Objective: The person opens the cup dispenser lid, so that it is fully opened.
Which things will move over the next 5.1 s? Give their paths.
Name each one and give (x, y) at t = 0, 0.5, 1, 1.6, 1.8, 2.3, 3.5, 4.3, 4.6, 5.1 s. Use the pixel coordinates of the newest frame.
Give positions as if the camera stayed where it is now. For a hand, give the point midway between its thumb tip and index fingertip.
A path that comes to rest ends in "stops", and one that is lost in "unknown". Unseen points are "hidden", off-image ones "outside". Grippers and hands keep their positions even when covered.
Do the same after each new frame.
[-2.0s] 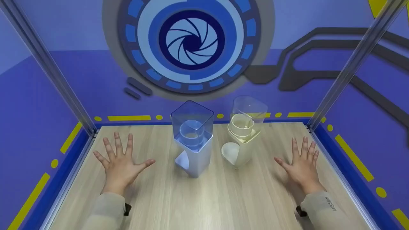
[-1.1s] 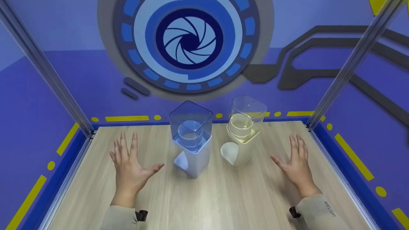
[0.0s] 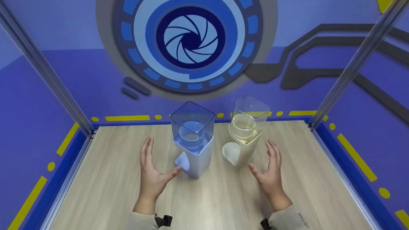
light blue cup dispenser body: (194, 155) (194, 155) (194, 155) (194, 155) (194, 155) (194, 155) (193, 158) (190, 160) stops
transparent blue dispenser lid: (192, 124) (192, 124) (192, 124) (192, 124) (192, 124) (193, 124) (189, 128) (188, 130) stops
left hand: (170, 155) (176, 153) (180, 153) (186, 154) (189, 155) (193, 156) (186, 162) (180, 160) (183, 161) (188, 163)
right hand: (260, 155) (241, 157) (231, 153) (223, 147) (221, 144) (213, 146) (210, 155) (207, 159) (207, 159) (205, 163)

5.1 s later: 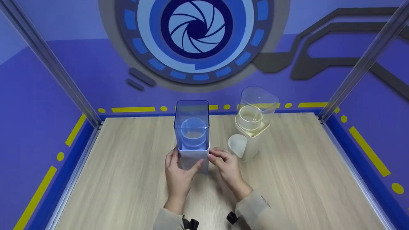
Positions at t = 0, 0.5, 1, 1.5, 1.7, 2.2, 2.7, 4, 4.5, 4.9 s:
light blue cup dispenser body: (193, 153) (193, 154) (193, 154) (194, 155) (196, 156) (198, 159) (199, 161) (207, 169) stops
transparent blue dispenser lid: (192, 123) (192, 124) (193, 125) (195, 126) (196, 128) (198, 130) (199, 132) (205, 142) stops
left hand: (193, 155) (196, 154) (195, 151) (195, 152) (195, 154) (196, 155) (196, 156) (199, 161) stops
right hand: (210, 155) (210, 161) (209, 164) (216, 160) (221, 158) (228, 150) (227, 147) (216, 139) stops

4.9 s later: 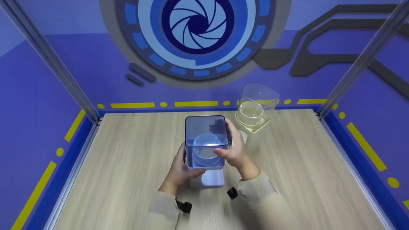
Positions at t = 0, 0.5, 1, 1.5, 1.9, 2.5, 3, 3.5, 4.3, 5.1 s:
transparent blue dispenser lid: (206, 140) (206, 140) (206, 140) (206, 140) (206, 140) (207, 135) (212, 113) (210, 101) (201, 106) (201, 116)
right hand: (217, 136) (218, 136) (218, 136) (217, 136) (219, 136) (221, 132) (225, 112) (221, 100) (210, 109) (211, 119)

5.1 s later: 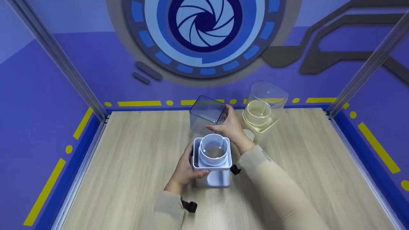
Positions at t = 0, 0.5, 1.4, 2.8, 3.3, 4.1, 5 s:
light blue cup dispenser body: (213, 163) (213, 163) (212, 163) (191, 152) stops
transparent blue dispenser lid: (207, 115) (207, 120) (207, 123) stops
left hand: (207, 157) (206, 157) (206, 158) (184, 146) (187, 154) (205, 161) (240, 145)
right hand: (217, 118) (217, 123) (218, 128) (217, 130) (220, 131) (236, 143) (286, 125)

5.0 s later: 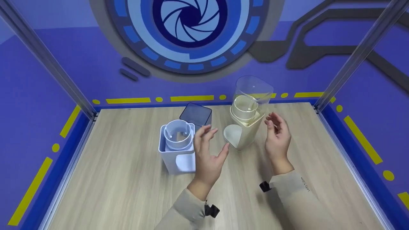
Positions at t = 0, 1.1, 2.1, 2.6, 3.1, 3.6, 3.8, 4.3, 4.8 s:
cream cup dispenser with clear lid: (247, 114) (247, 115) (249, 122) (248, 126) stops
left hand: (226, 139) (247, 134) (237, 135) (230, 134) (231, 135) (233, 138) (237, 139) (243, 140) (242, 139)
right hand: (272, 119) (265, 119) (263, 135) (253, 146) (255, 147) (278, 122) (278, 112) (267, 110) (264, 112)

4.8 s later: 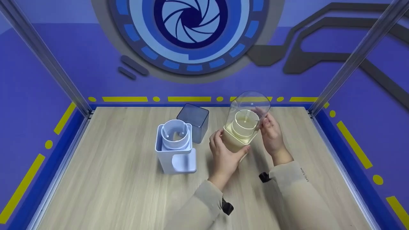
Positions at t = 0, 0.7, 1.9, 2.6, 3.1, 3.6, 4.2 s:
cream cup dispenser with clear lid: (244, 128) (243, 134) (241, 140) stops
right hand: (261, 114) (260, 127) (257, 136) (257, 122) (253, 125) stops

